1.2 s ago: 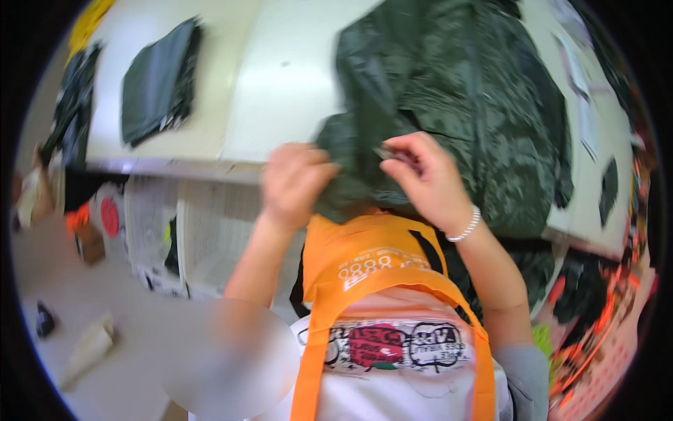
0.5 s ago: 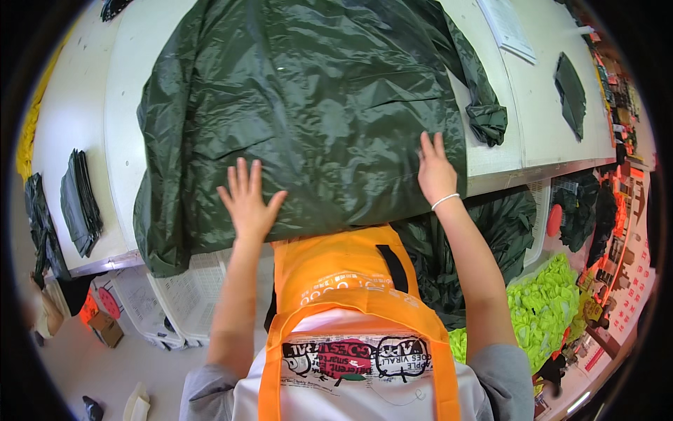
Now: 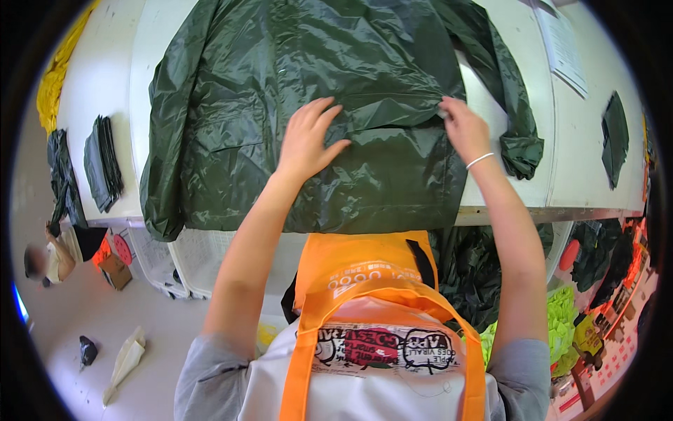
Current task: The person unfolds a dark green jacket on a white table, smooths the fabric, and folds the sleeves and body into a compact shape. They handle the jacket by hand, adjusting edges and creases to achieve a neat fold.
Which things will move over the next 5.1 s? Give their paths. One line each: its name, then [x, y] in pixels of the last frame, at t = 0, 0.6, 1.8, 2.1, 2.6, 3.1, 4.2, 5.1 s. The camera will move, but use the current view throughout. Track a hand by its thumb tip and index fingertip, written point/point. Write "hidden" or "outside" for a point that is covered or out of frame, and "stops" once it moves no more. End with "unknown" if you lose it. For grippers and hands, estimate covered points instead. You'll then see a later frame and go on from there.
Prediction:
dark green jacket: [316, 105] [315, 95] [320, 100] [325, 100] [327, 98] [343, 87] [334, 122] [347, 123]
small metal thread snips: hidden [413, 93] [434, 129] [447, 85] [499, 126] [534, 163] [490, 190] [505, 199]
left hand: [344, 140]/[338, 108] [346, 110]/[347, 99] [377, 176]/[388, 159] [366, 134]/[379, 102] [336, 95]/[353, 70] [377, 131]/[376, 107] [417, 154]/[432, 135] [471, 168]/[483, 119]
right hand: [446, 113]/[445, 105] [412, 98]/[418, 92] [438, 133]/[433, 111] [436, 86]/[439, 86] [429, 72]/[433, 75] [520, 154]/[521, 157] [460, 187]/[469, 162] [487, 176]/[495, 174]

